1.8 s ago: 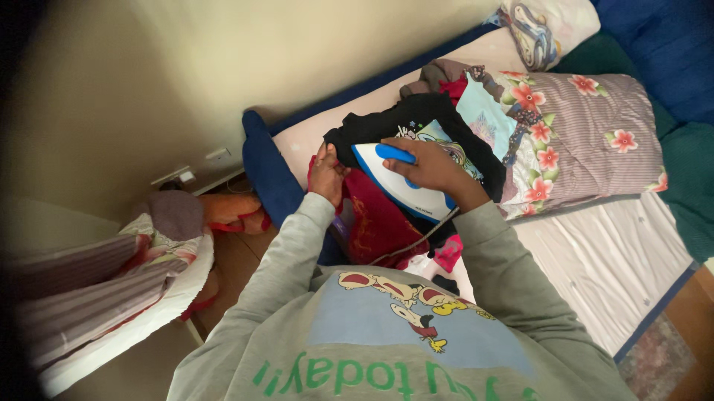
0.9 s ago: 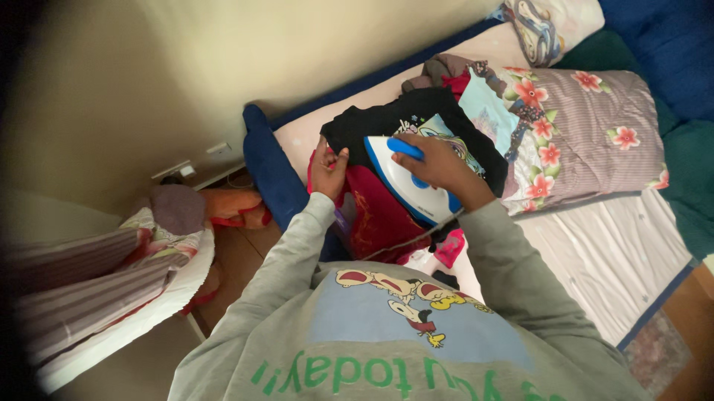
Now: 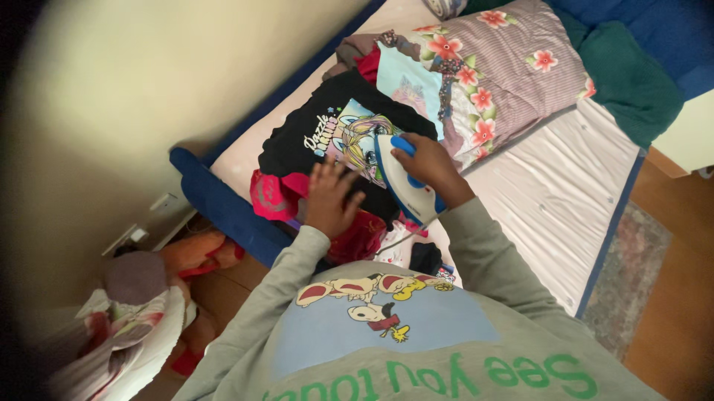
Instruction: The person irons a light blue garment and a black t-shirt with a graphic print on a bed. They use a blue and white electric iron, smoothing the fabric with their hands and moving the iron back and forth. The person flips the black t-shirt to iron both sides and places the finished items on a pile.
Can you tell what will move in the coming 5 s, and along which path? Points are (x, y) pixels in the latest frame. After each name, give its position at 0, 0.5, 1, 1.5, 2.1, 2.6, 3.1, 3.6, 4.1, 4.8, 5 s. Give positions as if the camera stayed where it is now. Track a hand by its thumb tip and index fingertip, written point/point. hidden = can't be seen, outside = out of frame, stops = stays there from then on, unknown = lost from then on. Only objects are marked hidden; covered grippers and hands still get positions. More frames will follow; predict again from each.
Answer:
blue and white electric iron: (407, 178) (401, 147) (390, 137) (390, 137) (390, 137) (388, 168) (367, 133) (375, 130) (381, 122) (425, 151) (422, 167)
black t-shirt with graphic print: (348, 139) (348, 139) (348, 139) (338, 145) (348, 153) stops
left hand: (361, 193)/(355, 167) (374, 206)/(375, 181) (382, 216)/(383, 197) (376, 203)/(376, 200) (375, 234)/(380, 232) (346, 149)/(327, 125) (343, 155)/(317, 128) (309, 147)/(272, 133) (312, 144)/(273, 130) (355, 136)/(340, 109) (350, 135)/(335, 108)
right hand: (393, 152)/(401, 137) (384, 123)/(387, 108) (421, 97)/(424, 91) (428, 120)/(434, 118) (444, 150)/(451, 146) (376, 148)/(382, 120) (356, 105)/(355, 82) (356, 107)/(355, 85) (365, 97)/(365, 74) (419, 127)/(424, 104) (414, 144)/(414, 121)

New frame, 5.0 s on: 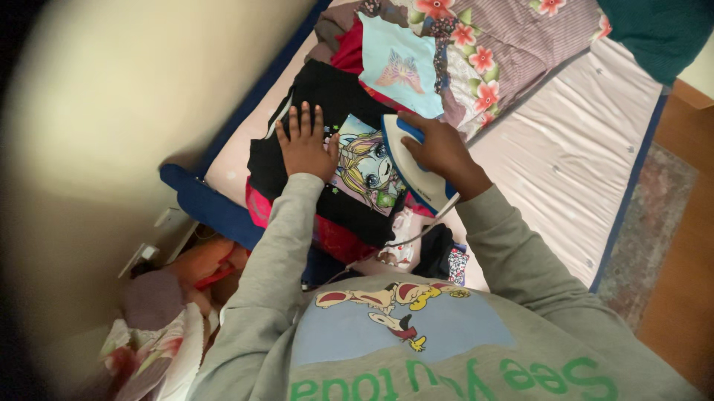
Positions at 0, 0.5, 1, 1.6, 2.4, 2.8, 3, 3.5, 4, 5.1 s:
blue and white electric iron: (417, 163) (406, 184) (403, 171) (423, 180) (443, 181) (443, 182) (431, 181) (355, 190) (354, 218) (386, 155)
black t-shirt with graphic print: (346, 154) (346, 154) (346, 154) (346, 154) (346, 133) (346, 133) (329, 145) stops
left hand: (336, 135)/(316, 106) (333, 134)/(314, 105) (330, 135)/(316, 107) (320, 123)/(287, 98) (301, 65)/(291, 57) (325, 101)/(300, 66) (362, 213)/(361, 186) (340, 225)/(347, 220) (306, 131)/(296, 115) (331, 147)/(296, 116)
right hand: (405, 141)/(403, 113) (389, 170)/(383, 140) (389, 154)/(385, 122) (410, 160)/(409, 128) (432, 162)/(441, 128) (432, 163)/(440, 129) (421, 168)/(426, 130) (338, 169)/(336, 133) (335, 185)/(331, 160) (380, 110)/(385, 96)

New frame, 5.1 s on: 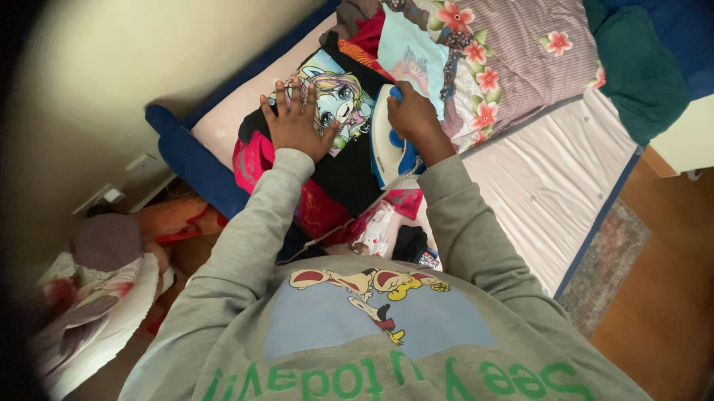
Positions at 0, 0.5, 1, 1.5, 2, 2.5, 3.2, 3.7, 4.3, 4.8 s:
blue and white electric iron: (394, 138) (390, 152) (387, 158) (387, 158) (387, 158) (387, 158) (371, 163) (363, 215) (417, 200) (395, 188)
left hand: (338, 123)/(310, 84) (337, 122)/(312, 83) (334, 112)/(325, 81) (355, 86)/(359, 63) (342, 80)/(339, 49) (306, 108)/(292, 87) (322, 180)/(311, 181) (300, 178)/(315, 180) (352, 217)/(361, 191) (341, 216)/(349, 211)
right hand: (392, 99)/(399, 88) (385, 116)/(391, 100) (400, 95)/(396, 97) (381, 111)/(382, 88) (407, 106)/(413, 108) (432, 111)/(421, 117) (360, 144)/(375, 108) (361, 207)/(343, 168) (407, 181)/(416, 148) (397, 155)/(387, 146)

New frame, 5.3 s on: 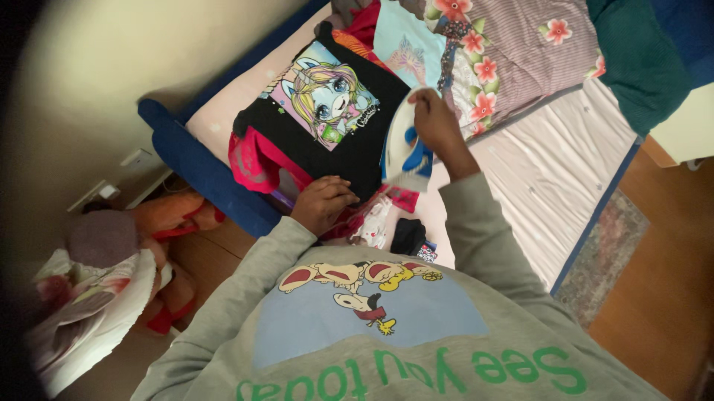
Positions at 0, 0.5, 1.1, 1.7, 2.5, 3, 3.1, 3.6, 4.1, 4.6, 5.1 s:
blue and white electric iron: (409, 141) (413, 137) (396, 173) (445, 122) (485, 170) (524, 124) (526, 107) (459, 81) (484, 76) stops
black t-shirt with graphic print: (326, 114) (326, 114) (326, 114) (326, 114) (365, 113) (331, 81) (309, 73) (318, 184) (355, 206) (400, 218) (383, 211)
left hand: (347, 203)/(355, 198) (345, 204)/(353, 198) (346, 205)/(353, 200) (347, 203)/(353, 197) (366, 62)/(370, 38) (306, 2)/outside outside (269, 121)/(254, 110) (350, 179)/(350, 168) (358, 239)/(357, 204) (292, 206)/(301, 188)
right hand: (420, 96)/(414, 94) (426, 93)/(420, 91) (404, 141)/(396, 141) (465, 89)/(468, 78) (489, 169)/(481, 179) (501, 151)/(494, 147) (486, 137)/(482, 131) (423, 107)/(426, 100) (478, 128)/(501, 100) (425, 232)/(452, 210) (474, 228)/(504, 207)

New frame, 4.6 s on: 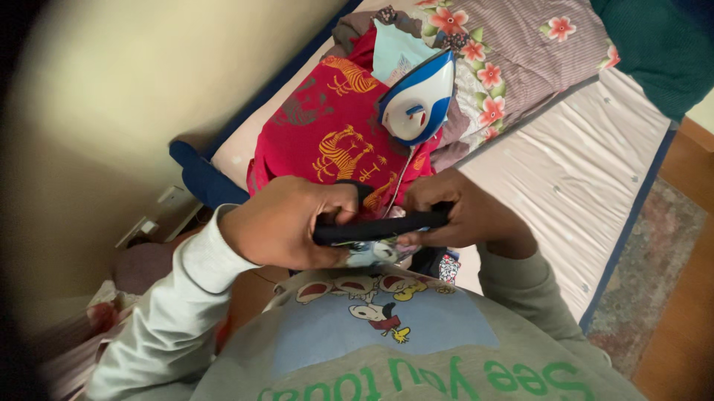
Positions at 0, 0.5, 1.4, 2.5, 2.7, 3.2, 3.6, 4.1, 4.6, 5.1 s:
blue and white electric iron: (418, 101) (418, 101) (418, 101) (425, 99) (447, 92) (478, 158) (458, 147) (482, 131) (451, 147) (438, 148)
black t-shirt with graphic print: (374, 236) (359, 230) (359, 163) (336, 147) (336, 147) (336, 147) (344, 149) (367, 119) (288, 123) (288, 123)
left hand: (338, 259)/(333, 225) (273, 232)/(281, 214) (251, 102)/(241, 82) (336, 165)/(342, 139) (353, 172)/(361, 146) (336, 135)/(339, 110) (318, 76)/(310, 55) (331, 41)/(325, 35) (354, 91)/(336, 54) (372, 135)/(378, 114)
right hand: (409, 246)/(435, 222) (459, 237)/(485, 214) (496, 144)/(504, 123) (426, 117)/(432, 107) (448, 105)/(444, 105) (448, 157)/(448, 162) (417, 160)/(429, 165) (445, 146)/(457, 151) (449, 154)/(449, 160) (482, 143)/(462, 169)

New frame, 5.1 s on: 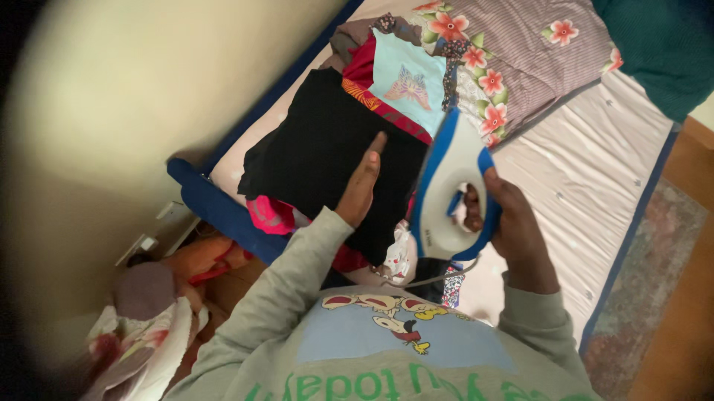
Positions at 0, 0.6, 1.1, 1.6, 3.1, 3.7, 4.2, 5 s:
blue and white electric iron: (453, 192) (386, 178) (352, 167) (355, 132) (348, 125) (412, 155) (400, 203) (430, 168)
left hand: (378, 158)/(383, 133) (357, 164)/(370, 149) (313, 152)/(294, 124) (316, 152)/(297, 124) (316, 157)/(290, 126) (320, 157)/(291, 126) (352, 140)/(339, 111) (286, 94)/(273, 105)
right hand: (493, 170)/(471, 194) (423, 149)/(413, 176) (336, 133)/(358, 154) (340, 95)/(365, 103) (331, 90)/(353, 92) (400, 119)/(421, 130) (385, 174)/(407, 175) (422, 134)/(435, 148)

